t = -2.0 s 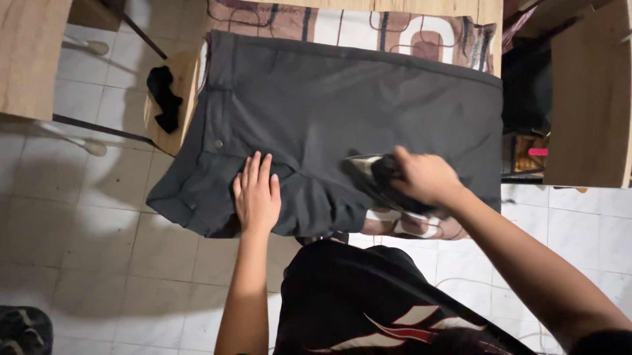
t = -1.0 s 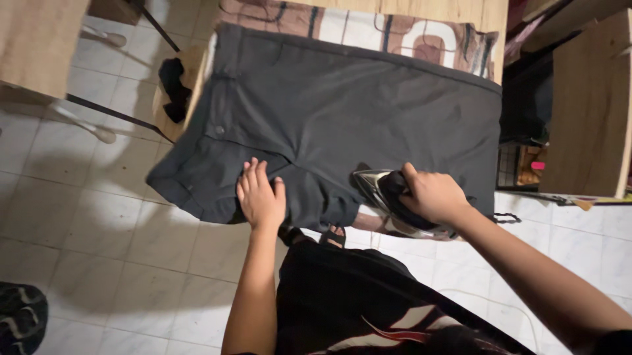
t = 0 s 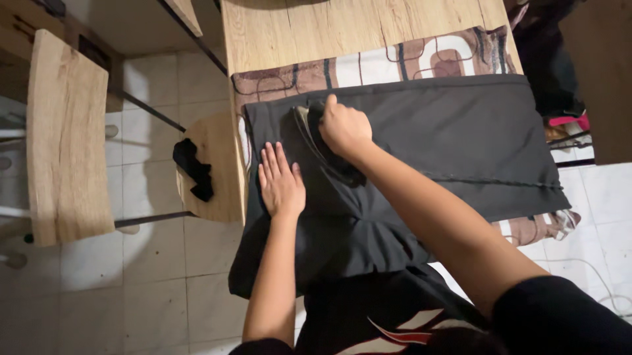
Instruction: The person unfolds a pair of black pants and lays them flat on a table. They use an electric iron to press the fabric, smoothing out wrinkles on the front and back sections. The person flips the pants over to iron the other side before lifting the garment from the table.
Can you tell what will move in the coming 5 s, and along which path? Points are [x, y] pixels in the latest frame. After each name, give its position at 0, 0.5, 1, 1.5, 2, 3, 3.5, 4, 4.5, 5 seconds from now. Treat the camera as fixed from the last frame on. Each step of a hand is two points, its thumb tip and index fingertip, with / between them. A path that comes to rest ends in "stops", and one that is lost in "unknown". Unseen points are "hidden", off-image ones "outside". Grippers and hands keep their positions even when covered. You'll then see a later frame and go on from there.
black electric iron: [326, 141] [394, 186] [380, 165] [340, 97] [401, 156] [404, 122] [384, 90] [383, 87] [397, 106] [427, 149]
left hand: [294, 163]/[275, 143] [294, 159]/[273, 139] [301, 160]/[271, 139] [304, 161]/[277, 138] [297, 160]/[272, 136] [339, 158]/[318, 131] stops
right hand: [327, 121]/[335, 109] [400, 176]/[411, 159] [382, 152]/[394, 135] [338, 75]/[349, 61] [406, 142]/[420, 128] [407, 103]/[418, 92] [384, 66]/[396, 55] [382, 64]/[395, 52] [400, 85]/[413, 72] [433, 132]/[447, 122]

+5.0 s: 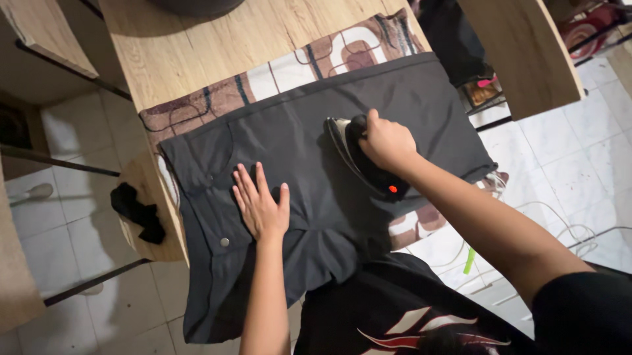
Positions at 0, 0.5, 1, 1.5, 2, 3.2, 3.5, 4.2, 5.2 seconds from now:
black electric iron: [363, 156] [376, 180] [379, 185] [393, 186] [405, 188] [408, 172] [398, 147] [435, 175] [457, 203]
left hand: [284, 184]/[256, 162] [286, 185]/[257, 163] [324, 193]/[312, 171] [322, 195]/[311, 173] [322, 196]/[312, 175] [318, 195]/[306, 175] [318, 196]/[307, 176] [318, 197]/[307, 177] [328, 201]/[312, 180]
right hand: [365, 138]/[376, 125] [375, 167]/[390, 148] [371, 178]/[372, 148] [384, 176]/[381, 152] [395, 170]/[394, 147] [406, 150]/[408, 128] [398, 125]/[400, 103] [436, 154]/[439, 132] [454, 184]/[457, 159]

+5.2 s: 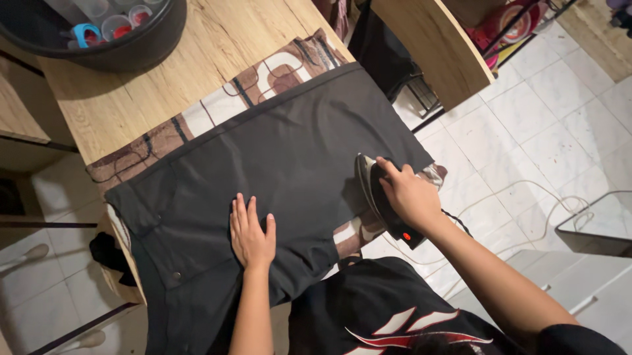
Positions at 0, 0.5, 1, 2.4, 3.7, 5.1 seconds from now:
black electric iron: [386, 199] [350, 146] [328, 103] [342, 185] [294, 98] [328, 184]
right hand: [381, 182]/[380, 157] [344, 125]/[343, 105] [319, 81]/[322, 65] [336, 165]/[334, 141] [282, 74]/[285, 56] [322, 166]/[320, 143]

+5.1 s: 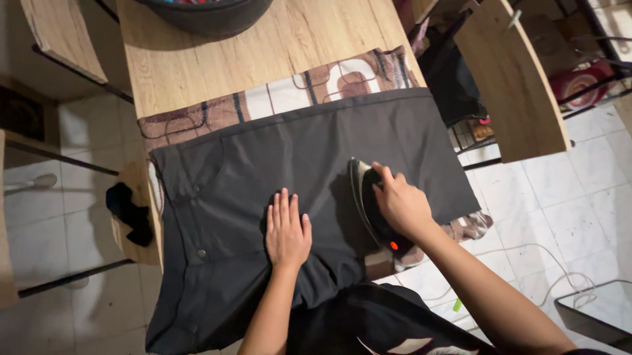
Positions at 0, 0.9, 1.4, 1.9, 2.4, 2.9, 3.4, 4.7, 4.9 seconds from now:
black electric iron: [376, 206] [333, 116] [333, 126] [354, 201] [353, 202] [312, 141] [300, 129] [425, 153] [419, 171]
right hand: [375, 187]/[377, 164] [326, 91]/[333, 73] [327, 101]/[333, 84] [352, 182]/[352, 157] [350, 185]/[350, 160] [302, 120]/[302, 99] [293, 107]/[293, 86] [429, 128]/[439, 109] [421, 146]/[430, 127]

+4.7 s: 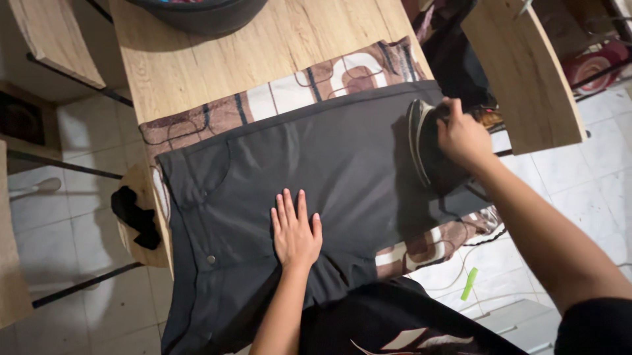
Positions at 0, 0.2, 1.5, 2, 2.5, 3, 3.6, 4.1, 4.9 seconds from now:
black electric iron: [436, 148] [430, 165] [319, 194] [424, 180] [465, 171] [470, 168] outside outside [360, 20]
left hand: [316, 215]/[299, 190] [313, 214]/[295, 190] [229, 223]/[212, 205] [226, 223]/[209, 206] [230, 223]/[212, 205] [232, 204]/[214, 193] [280, 183]/[252, 170] [294, 187]/[266, 173] [287, 178]/[263, 168]
right hand: [439, 122]/[449, 102] [431, 141]/[440, 121] [304, 191]/[301, 168] [427, 168]/[435, 146] [477, 155]/[490, 135] [484, 152]/[490, 138] outside outside [394, 56]/[409, 32]

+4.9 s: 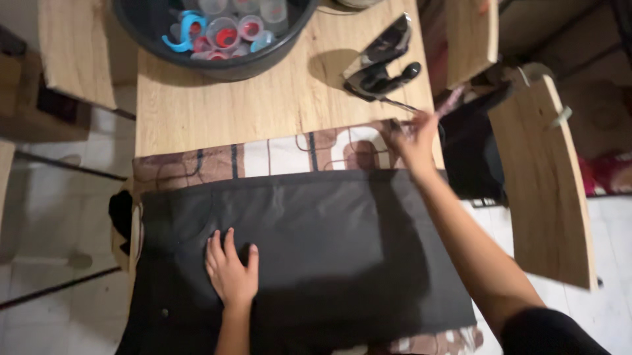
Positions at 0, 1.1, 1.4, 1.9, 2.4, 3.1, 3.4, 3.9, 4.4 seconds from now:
black electric iron: [381, 62] [381, 62] [381, 62] [381, 62] [381, 62] [381, 62] [381, 62] [396, 79] [432, 184]
black pants: [296, 258] [258, 265] [198, 280] [203, 273] [259, 268] stops
left hand: [251, 245]/[229, 230] [87, 216]/[72, 211] outside outside [161, 272]/[157, 246] [303, 256]/[287, 223] [363, 264]/[356, 228] [302, 250]/[290, 218] [277, 258]/[264, 227]
right hand: [396, 136]/[415, 117] [254, 344]/[264, 339] outside outside [320, 301]/[336, 277] [398, 188]/[427, 165] [393, 109]/[408, 89] [406, 76]/[415, 63] [421, 189]/[442, 175]

